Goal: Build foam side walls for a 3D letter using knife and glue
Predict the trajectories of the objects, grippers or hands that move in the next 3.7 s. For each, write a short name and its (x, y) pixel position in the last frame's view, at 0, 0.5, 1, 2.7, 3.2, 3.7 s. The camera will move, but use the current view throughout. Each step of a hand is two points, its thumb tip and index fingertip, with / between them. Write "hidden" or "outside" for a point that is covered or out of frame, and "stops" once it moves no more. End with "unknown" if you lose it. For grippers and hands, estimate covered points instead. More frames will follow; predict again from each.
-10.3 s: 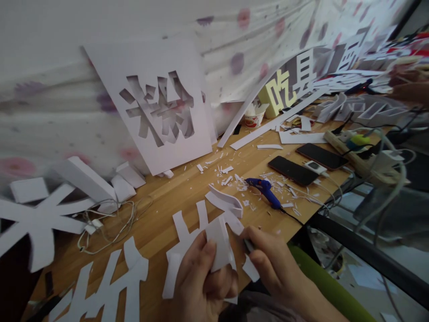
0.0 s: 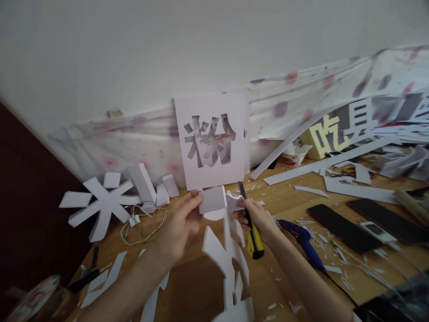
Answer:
yellow and black utility knife: (252, 228) (260, 226) (250, 220) hidden hidden (239, 217)
white foam character with curved side wall: (227, 262) (230, 253) (243, 253) hidden hidden (235, 249)
small rectangular white foam piece: (213, 199) (223, 196) (231, 191) (262, 199) (252, 199) (223, 194)
left hand: (205, 194)/(207, 193) (211, 188)/(209, 192) (224, 191)/(228, 196) (280, 210)/(259, 193) (265, 206)/(251, 195) (222, 204)/(219, 193)
right hand: (236, 204)/(240, 208) (241, 208)/(248, 212) (232, 223)/(234, 212) unknown

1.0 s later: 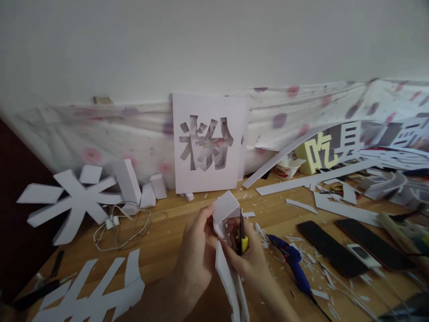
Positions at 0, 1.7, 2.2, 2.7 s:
yellow and black utility knife: (242, 238) hidden hidden (229, 233)
white foam character with curved side wall: (231, 282) hidden hidden (222, 271)
small rectangular white foam piece: (225, 206) (260, 220) (248, 218) (216, 208)
left hand: (217, 205)/(221, 210) (280, 237)/(257, 212) (263, 230)/(247, 213) (213, 220)/(211, 205)

